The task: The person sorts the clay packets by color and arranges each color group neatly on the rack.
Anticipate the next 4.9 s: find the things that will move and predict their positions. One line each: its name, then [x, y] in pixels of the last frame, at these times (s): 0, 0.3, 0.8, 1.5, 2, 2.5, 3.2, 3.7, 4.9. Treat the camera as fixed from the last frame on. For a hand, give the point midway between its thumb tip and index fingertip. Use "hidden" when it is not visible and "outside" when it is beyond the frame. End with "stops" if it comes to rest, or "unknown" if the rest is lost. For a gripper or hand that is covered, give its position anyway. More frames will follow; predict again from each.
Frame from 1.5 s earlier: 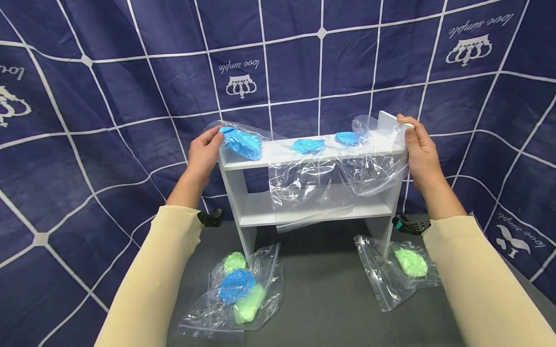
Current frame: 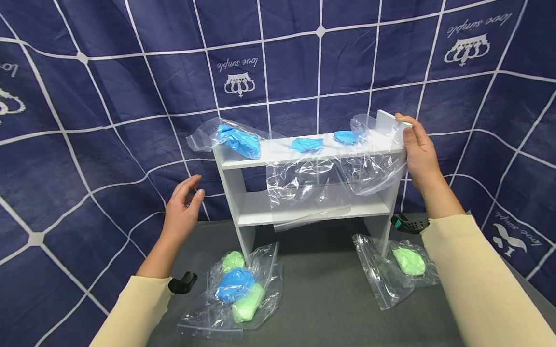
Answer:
blue clay packet in clear bag: [235, 284] [235, 284] [235, 284] [236, 283] [236, 284] [231, 282] [217, 242] [191, 196] [245, 101]
left hand: [194, 182] [206, 205] [227, 255] [233, 288] [235, 290] [230, 287] [213, 246] [183, 199] [240, 97]

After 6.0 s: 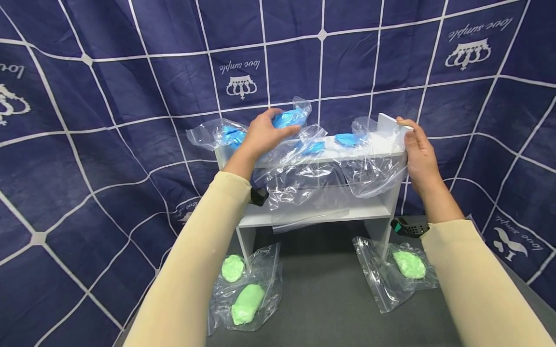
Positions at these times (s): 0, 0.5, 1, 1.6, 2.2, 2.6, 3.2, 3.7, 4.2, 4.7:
blue clay packet in clear bag: [290, 119] [295, 132] [296, 137] [291, 139] stops
left hand: [288, 116] [292, 126] [288, 119] [282, 136] [263, 181] [240, 206] [235, 244] [230, 260] [231, 270] [232, 273]

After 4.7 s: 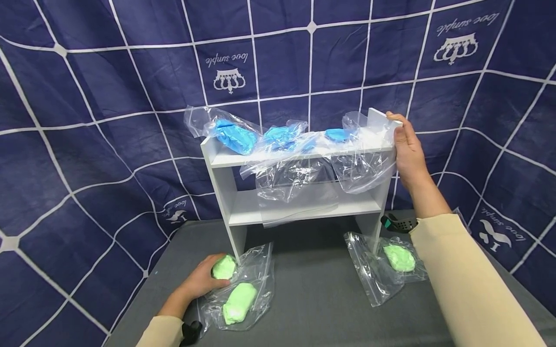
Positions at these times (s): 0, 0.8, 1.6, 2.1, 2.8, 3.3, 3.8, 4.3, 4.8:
small round green clay packet: [224, 268] [221, 267] [221, 263] [237, 249] [254, 214] [260, 201] stops
left hand: [222, 272] [220, 272] [219, 267] [235, 252] [251, 214] [257, 201] [253, 198] [251, 198] [246, 205]

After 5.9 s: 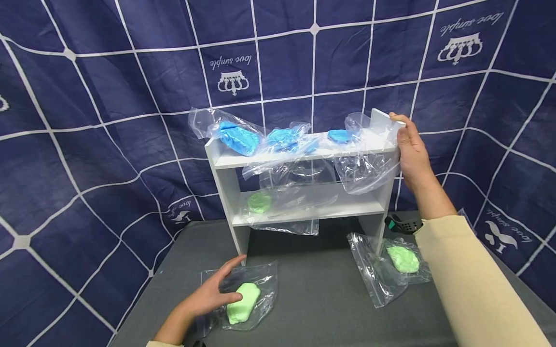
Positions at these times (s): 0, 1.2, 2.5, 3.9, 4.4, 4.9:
large oblong green clay packet: [242, 303] [243, 302] [252, 286] [302, 207] [299, 192] [299, 197]
left hand: [239, 279] [240, 309] [251, 292] [302, 209] [299, 190] [299, 195]

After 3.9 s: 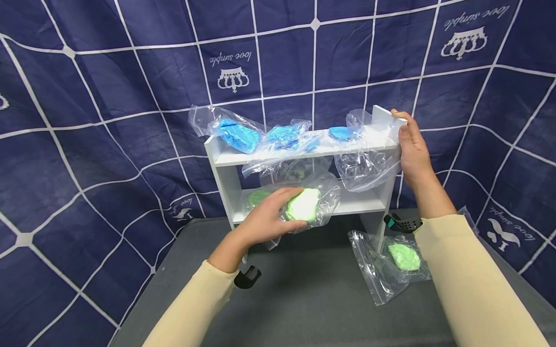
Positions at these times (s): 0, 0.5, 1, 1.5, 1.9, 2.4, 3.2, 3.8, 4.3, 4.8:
large oblong green clay packet: [302, 205] [299, 190] [300, 195] [300, 195] [300, 197] stops
left hand: [303, 207] [300, 188] [299, 193] [299, 194] [299, 194] [288, 204] [228, 194] [211, 136] [209, 130] [209, 140]

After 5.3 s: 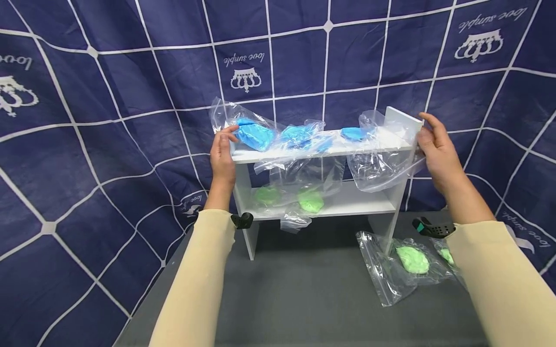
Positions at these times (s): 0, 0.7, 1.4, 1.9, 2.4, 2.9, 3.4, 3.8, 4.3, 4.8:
lumpy green clay packet: [413, 259] [413, 259] [413, 259] [411, 259] [412, 259] [413, 261] [413, 264] [406, 260] [385, 237] [361, 210]
right hand: [423, 121] [422, 193] [412, 242] [408, 257] [408, 261] [408, 262] [407, 265] [400, 263] [381, 239] [356, 211]

